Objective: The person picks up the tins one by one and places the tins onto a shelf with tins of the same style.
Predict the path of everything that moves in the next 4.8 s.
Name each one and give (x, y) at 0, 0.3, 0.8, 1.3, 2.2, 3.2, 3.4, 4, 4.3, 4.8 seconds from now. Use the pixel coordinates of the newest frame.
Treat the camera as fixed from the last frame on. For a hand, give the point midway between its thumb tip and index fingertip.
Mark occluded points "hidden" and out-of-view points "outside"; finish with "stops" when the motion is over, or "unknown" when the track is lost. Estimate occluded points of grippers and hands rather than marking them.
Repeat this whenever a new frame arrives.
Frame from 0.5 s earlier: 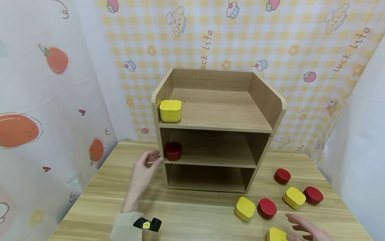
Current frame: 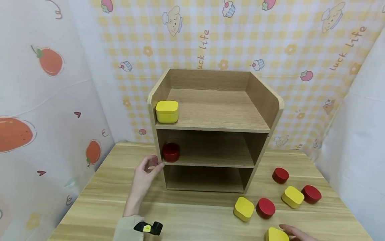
yellow square tin: (277, 236) (275, 234) (272, 233) (265, 218) (236, 162) (201, 112) (199, 111) stops

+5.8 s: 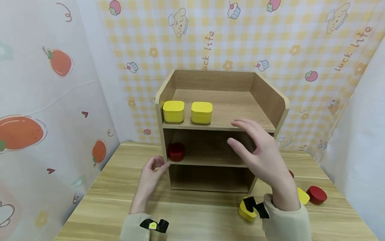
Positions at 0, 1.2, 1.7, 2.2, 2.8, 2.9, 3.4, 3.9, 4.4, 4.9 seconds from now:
yellow square tin: (247, 211) (247, 211) (248, 209) (248, 209) (248, 209) (248, 209) (251, 205) (251, 198) (256, 180) (252, 158)
right hand: (228, 134) (247, 189) (247, 202) (245, 209) (245, 211) (246, 211) (248, 207) (247, 199) (253, 180) (250, 158)

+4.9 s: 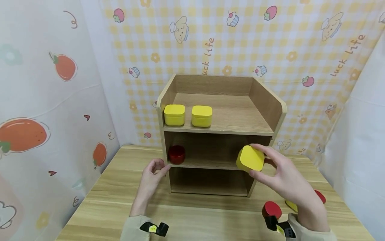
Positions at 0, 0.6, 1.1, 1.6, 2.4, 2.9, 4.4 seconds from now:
yellow square tin: (250, 159) (239, 131) (232, 119) (230, 118) stops
right hand: (249, 160) (237, 130) (230, 116) (229, 114) (227, 112) (230, 106) (294, 170)

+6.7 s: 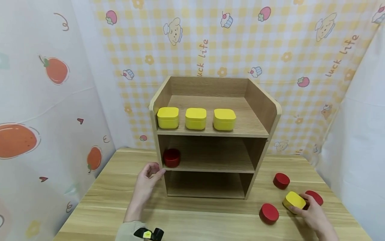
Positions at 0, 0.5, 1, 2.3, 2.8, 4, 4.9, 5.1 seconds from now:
yellow square tin: (294, 202) (296, 201) (300, 191) (279, 178) (266, 157) (253, 124) (253, 121) (253, 120)
right hand: (295, 202) (297, 201) (301, 191) (281, 180) (266, 159) (252, 122) (256, 120) (257, 118)

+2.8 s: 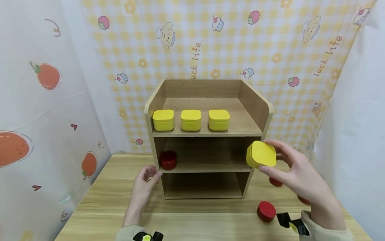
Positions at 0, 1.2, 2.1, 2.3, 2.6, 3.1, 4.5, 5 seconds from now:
yellow square tin: (261, 155) (247, 124) (247, 120) stops
right hand: (261, 156) (245, 121) (249, 119) (250, 117) (251, 118) (264, 128) (265, 196) (269, 207)

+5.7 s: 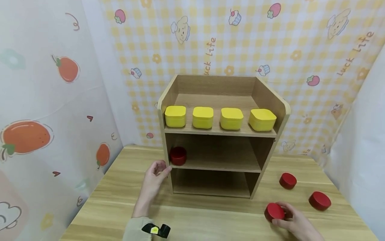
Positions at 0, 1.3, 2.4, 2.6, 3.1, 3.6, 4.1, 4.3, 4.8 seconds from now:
red round tin: (274, 213) (269, 201) (229, 175) (220, 170) (210, 158) (203, 157) (201, 158) stops
right hand: (274, 214) (268, 202) (224, 177) (215, 171) (206, 157) (200, 155) (197, 156) stops

